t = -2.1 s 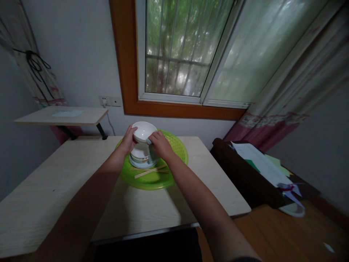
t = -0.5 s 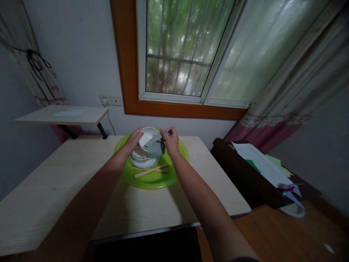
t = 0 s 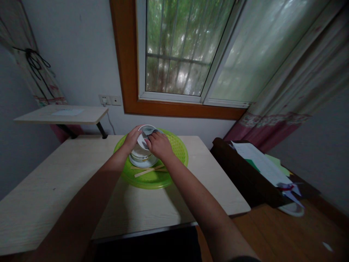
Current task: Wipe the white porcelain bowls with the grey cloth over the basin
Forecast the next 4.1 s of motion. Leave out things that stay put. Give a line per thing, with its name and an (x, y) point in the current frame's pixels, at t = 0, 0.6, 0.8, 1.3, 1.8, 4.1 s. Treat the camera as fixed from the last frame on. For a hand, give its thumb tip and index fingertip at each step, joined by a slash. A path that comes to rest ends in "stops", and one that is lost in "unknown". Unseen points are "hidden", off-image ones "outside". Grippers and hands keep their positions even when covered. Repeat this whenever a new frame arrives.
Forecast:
white porcelain bowl: (147, 137) (148, 139) (148, 139) (148, 138) (146, 135) (167, 159)
grey cloth: (148, 133) (146, 138) (147, 136) (144, 141) (143, 141) hidden
left hand: (142, 132)/(146, 128) (142, 131)/(144, 130) (142, 131)/(144, 129) (142, 132)/(144, 130) (137, 129)/(140, 127) (135, 146)/(137, 142)
right hand: (145, 141)/(148, 139) (138, 158)/(137, 143) (142, 153)/(142, 138) (144, 153)/(141, 147) (143, 145)/(145, 145) (167, 150)/(165, 149)

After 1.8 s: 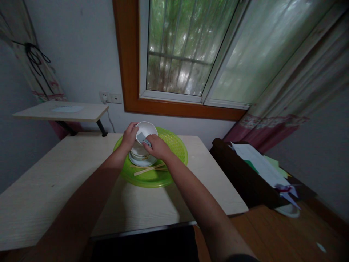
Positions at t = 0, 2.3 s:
white porcelain bowl: (146, 134) (166, 159)
left hand: (138, 128)/(140, 125) (135, 144)/(137, 140)
right hand: (143, 144)/(145, 144) (167, 149)/(165, 148)

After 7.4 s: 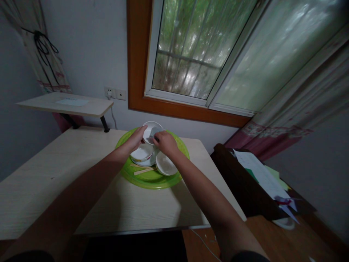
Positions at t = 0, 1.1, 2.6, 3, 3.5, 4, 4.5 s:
grey cloth: (154, 133) (150, 134) (153, 136) (149, 134) (151, 140) (153, 132) (149, 139)
right hand: (153, 139)/(154, 140) (144, 154)/(143, 140) (147, 148)/(152, 143) (146, 153)/(143, 140) (150, 149)/(151, 147) (150, 151)/(146, 137) (150, 148)/(150, 147)

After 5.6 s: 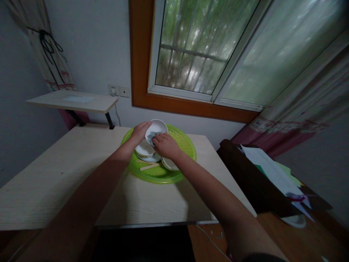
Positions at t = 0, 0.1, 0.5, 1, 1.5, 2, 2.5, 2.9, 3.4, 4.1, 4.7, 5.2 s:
grey cloth: (152, 137) (152, 136) (157, 128) (150, 136) (155, 131) (152, 137) (158, 129) (157, 129) (152, 134) (157, 130) (156, 130) (158, 134)
right hand: (154, 146)/(155, 144) (154, 148)/(152, 144) (153, 146)/(154, 132) (150, 150)/(152, 142) (154, 142)/(155, 137) (151, 146)/(153, 142) (148, 150)/(151, 134) (152, 143)/(157, 136) (148, 152)/(148, 137) (155, 144)/(158, 135) (151, 151)/(150, 135) (158, 142)/(159, 141)

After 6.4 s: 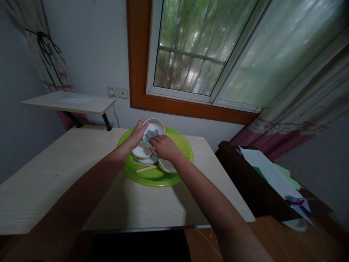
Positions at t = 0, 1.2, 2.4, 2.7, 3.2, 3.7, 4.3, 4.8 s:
right hand: (150, 149)/(151, 143) (145, 150)/(145, 138) (146, 147)/(150, 141) (146, 148)/(151, 141) (145, 151)/(146, 139) (148, 148)/(152, 139) (152, 146)/(149, 141) (155, 143)/(154, 142)

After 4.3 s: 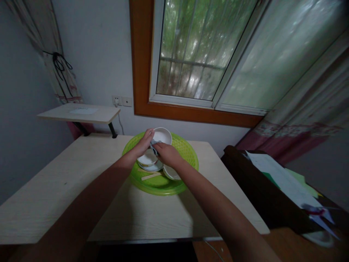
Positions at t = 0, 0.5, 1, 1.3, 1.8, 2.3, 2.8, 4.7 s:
grey cloth: (154, 146) (157, 142) (153, 146) (153, 144) (153, 147) (154, 146) (154, 143) (159, 139)
right hand: (157, 153)/(153, 148) (159, 150)/(158, 149) (153, 161)/(150, 145) (152, 157)/(155, 150) (153, 159)/(151, 147) (155, 156)/(155, 150) (156, 155)/(156, 150) (160, 150)/(157, 143)

